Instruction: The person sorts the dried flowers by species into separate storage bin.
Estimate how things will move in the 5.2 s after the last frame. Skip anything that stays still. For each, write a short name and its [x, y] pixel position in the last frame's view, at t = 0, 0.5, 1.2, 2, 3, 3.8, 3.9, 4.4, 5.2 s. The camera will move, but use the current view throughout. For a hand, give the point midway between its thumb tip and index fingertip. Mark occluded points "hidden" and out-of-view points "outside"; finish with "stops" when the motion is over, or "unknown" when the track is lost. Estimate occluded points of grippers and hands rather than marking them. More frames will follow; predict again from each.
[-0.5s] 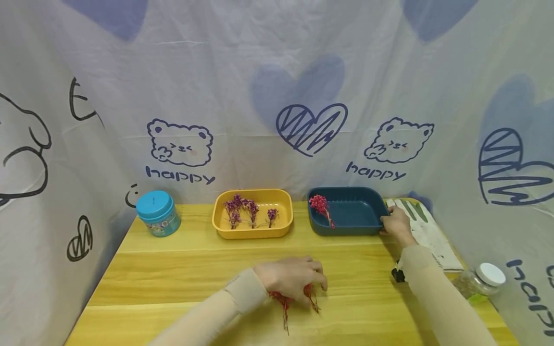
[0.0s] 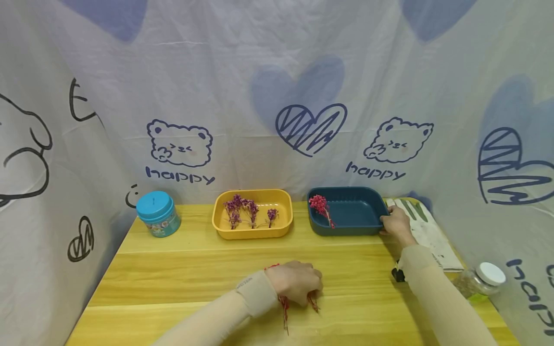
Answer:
small red dried flower sprig: [312, 298] [316, 278] [304, 240] [330, 232] [348, 221] [344, 220] [344, 220] [338, 217] [338, 217]
left hand: [304, 294] [311, 277] [314, 241] [326, 228] [341, 214] [340, 213] [340, 210] [325, 199] [310, 244]

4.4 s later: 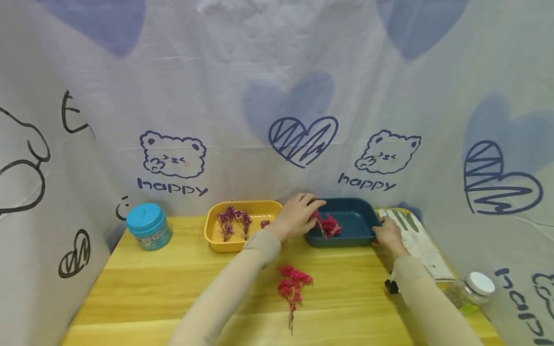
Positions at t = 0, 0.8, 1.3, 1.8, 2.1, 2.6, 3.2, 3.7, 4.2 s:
large red dried flower sprig: [293, 285] [293, 285] [299, 284] [301, 281] [303, 280] [307, 266] [331, 232] [341, 210] [350, 209]
left hand: [318, 209] [303, 254] [298, 283] [293, 284] [294, 281] [305, 264] [327, 231] [335, 210] [343, 209]

